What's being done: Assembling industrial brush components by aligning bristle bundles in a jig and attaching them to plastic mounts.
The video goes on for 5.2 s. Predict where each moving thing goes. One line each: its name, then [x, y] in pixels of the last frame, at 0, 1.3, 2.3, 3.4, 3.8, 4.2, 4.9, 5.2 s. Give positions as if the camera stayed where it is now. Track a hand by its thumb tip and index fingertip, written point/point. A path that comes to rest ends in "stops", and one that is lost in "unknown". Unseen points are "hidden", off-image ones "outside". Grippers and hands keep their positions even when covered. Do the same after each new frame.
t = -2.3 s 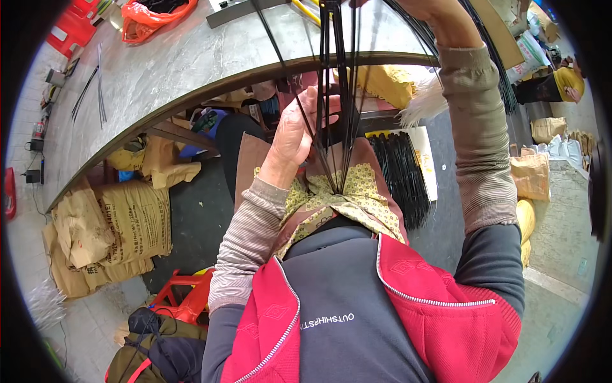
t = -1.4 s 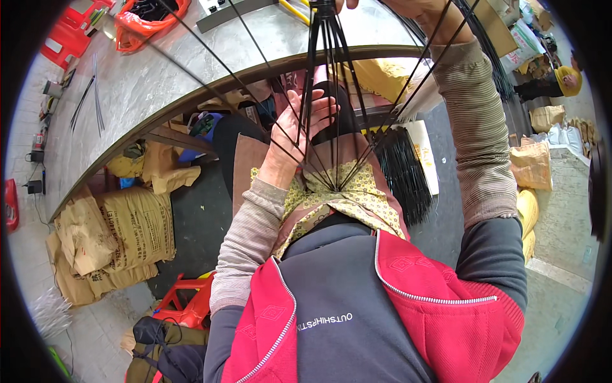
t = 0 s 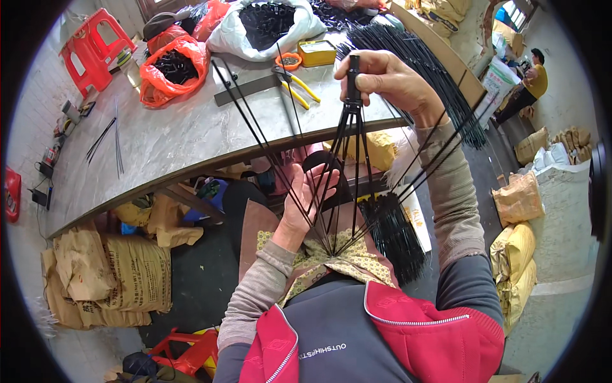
black umbrella rib frame with plastic hub: [346, 158] [349, 125] hidden hidden hidden hidden hidden hidden
left hand: [294, 165]/[327, 166] [369, 199]/[366, 205] [299, 184]/[298, 176] [271, 190]/[263, 182] [260, 193]/[252, 186] [266, 191]/[259, 183] [269, 192]/[262, 184] [283, 201]/[281, 192]
right hand: [358, 83]/[338, 76] [480, 116]/[491, 101] [402, 262]/[410, 260] [402, 119]/[411, 104] [399, 123]/[410, 108] [406, 133]/[414, 120] [414, 119]/[414, 116] [406, 106]/[404, 110]

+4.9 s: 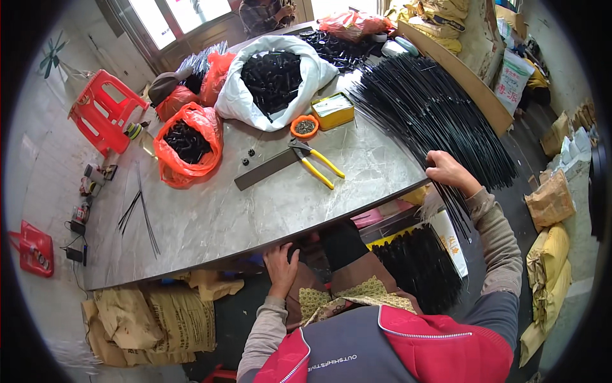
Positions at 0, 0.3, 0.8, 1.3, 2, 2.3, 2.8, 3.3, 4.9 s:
bundle of thin black ribs: [421, 153] [420, 158] [410, 161] [403, 165] [382, 176] [385, 178] [390, 177] [383, 172] [244, 102]
left hand: [298, 253]/[291, 245] [311, 263]/[308, 255] [386, 230]/[387, 223] [397, 152]/[407, 161] [378, 143]/[387, 151] [383, 148]/[388, 153] [392, 153]/[395, 156] [382, 148]/[390, 153] [242, 38]/[259, 45]
right hand: [431, 170]/[432, 165] [421, 163]/[419, 166] [406, 155]/[402, 163] [402, 167]/[400, 177] [408, 162]/[416, 159] [409, 161]/[417, 157] [412, 156]/[413, 159] [410, 145]/[410, 143] [234, 124]/[249, 143]

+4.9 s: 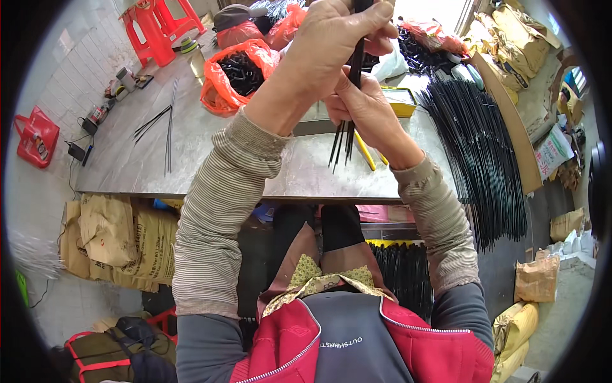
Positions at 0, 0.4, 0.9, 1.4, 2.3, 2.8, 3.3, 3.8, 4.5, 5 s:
bundle of thin black ribs: [357, 53] [359, 54] [378, 64] [350, 60] [346, 103] [286, 96] [304, 85] [339, 104] [346, 118] [331, 127]
left hand: [394, 1]/[397, 15] [370, 66]/[371, 78] [369, 100]/[368, 102] [359, 115]/[358, 110] [340, 190]/[350, 188] [314, 186]/[321, 184] [293, 193]/[306, 198] [321, 212]/[330, 212] [325, 212]/[336, 210] [313, 202]/[320, 206]
right hand: [331, 68]/[334, 92] [330, 113]/[329, 120] [341, 127]/[343, 114] [327, 134]/[326, 122] [305, 222]/[327, 234] [296, 222]/[287, 219] [321, 183]/[325, 157] [341, 185]/[346, 179] [349, 149]/[347, 149] [350, 147]/[350, 153]

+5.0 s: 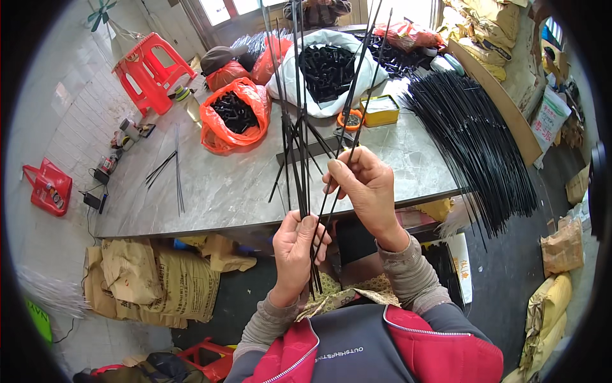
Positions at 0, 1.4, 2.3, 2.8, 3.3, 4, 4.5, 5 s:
bundle of thin black ribs: [314, 148] [315, 139] [315, 142] [398, 131] [336, 149] [330, 146] [325, 148] [325, 150]
left hand: [310, 218]/[318, 220] [308, 219]/[314, 216] [302, 216]/[306, 214] [267, 219]/[276, 214] [288, 214]/[296, 214] [298, 215]/[305, 214] [303, 216]/[311, 215] [300, 216]/[310, 217]
right hand: [332, 163]/[334, 168] [314, 163]/[316, 159] [324, 155]/[324, 161] [393, 134]/[386, 146] [373, 144]/[367, 155] [340, 155]/[338, 161] [320, 168]/[332, 164] [319, 170]/[331, 166]

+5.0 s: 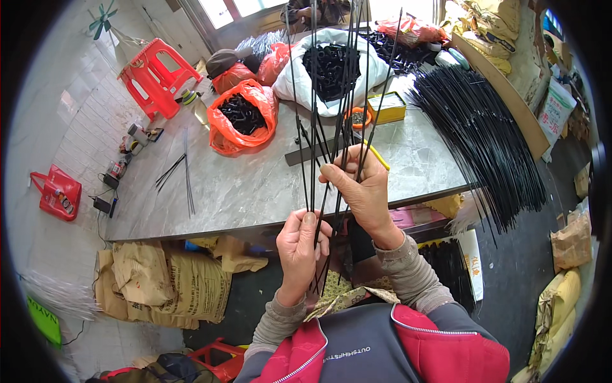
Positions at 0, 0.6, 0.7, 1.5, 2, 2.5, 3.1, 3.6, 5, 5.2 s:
bundle of thin black ribs: [333, 148] [333, 149] [335, 150] [331, 155] [337, 158] [349, 157] [398, 123] [378, 123] [459, 193] [456, 193]
single thin black hinged rib: hidden hidden hidden hidden [289, 142] [272, 158] [161, 166] [186, 172] stops
left hand: [309, 215]/[320, 215] [307, 214]/[317, 214] [307, 214]/[316, 214] [294, 212]/[301, 208] [302, 217]/[307, 214] [283, 216]/[289, 215] [168, 184]/[170, 183] [180, 180]/[180, 179] outside outside
right hand: [327, 168]/[339, 164] [327, 168]/[340, 165] [327, 168]/[340, 164] [332, 162]/[340, 154] [326, 166]/[327, 157] [340, 153]/[338, 164] [392, 128]/[378, 126] [380, 121]/[364, 125] [487, 179]/[464, 169] [485, 179]/[462, 169]

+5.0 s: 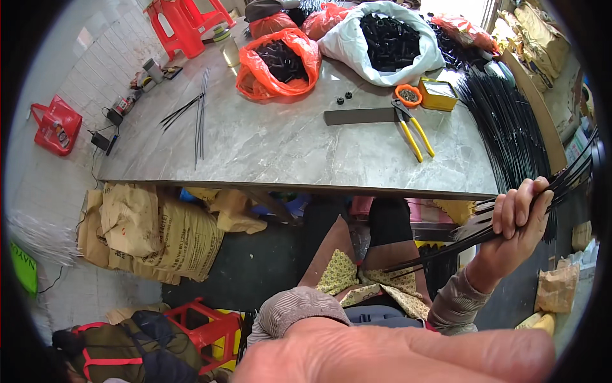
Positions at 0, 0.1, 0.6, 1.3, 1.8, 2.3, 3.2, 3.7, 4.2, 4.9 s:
bundle of thin black ribs: [526, 201] [523, 201] [518, 197] [512, 205] [513, 215] [511, 203] [440, 153] [426, 143] [410, 145] [420, 147]
left hand: outside outside outside outside outside outside [424, 200]/[428, 207] [409, 218]/[416, 212] [401, 226]/[406, 221] [405, 227]/[409, 227]
right hand: [550, 196]/[538, 179] [549, 196]/[536, 179] [542, 189]/[526, 174] [538, 192]/[519, 177] [538, 202]/[519, 188] [537, 181]/[512, 165] [438, 146]/[419, 133] [418, 154]/[395, 142] [441, 138]/[433, 134] [464, 124]/[403, 126]

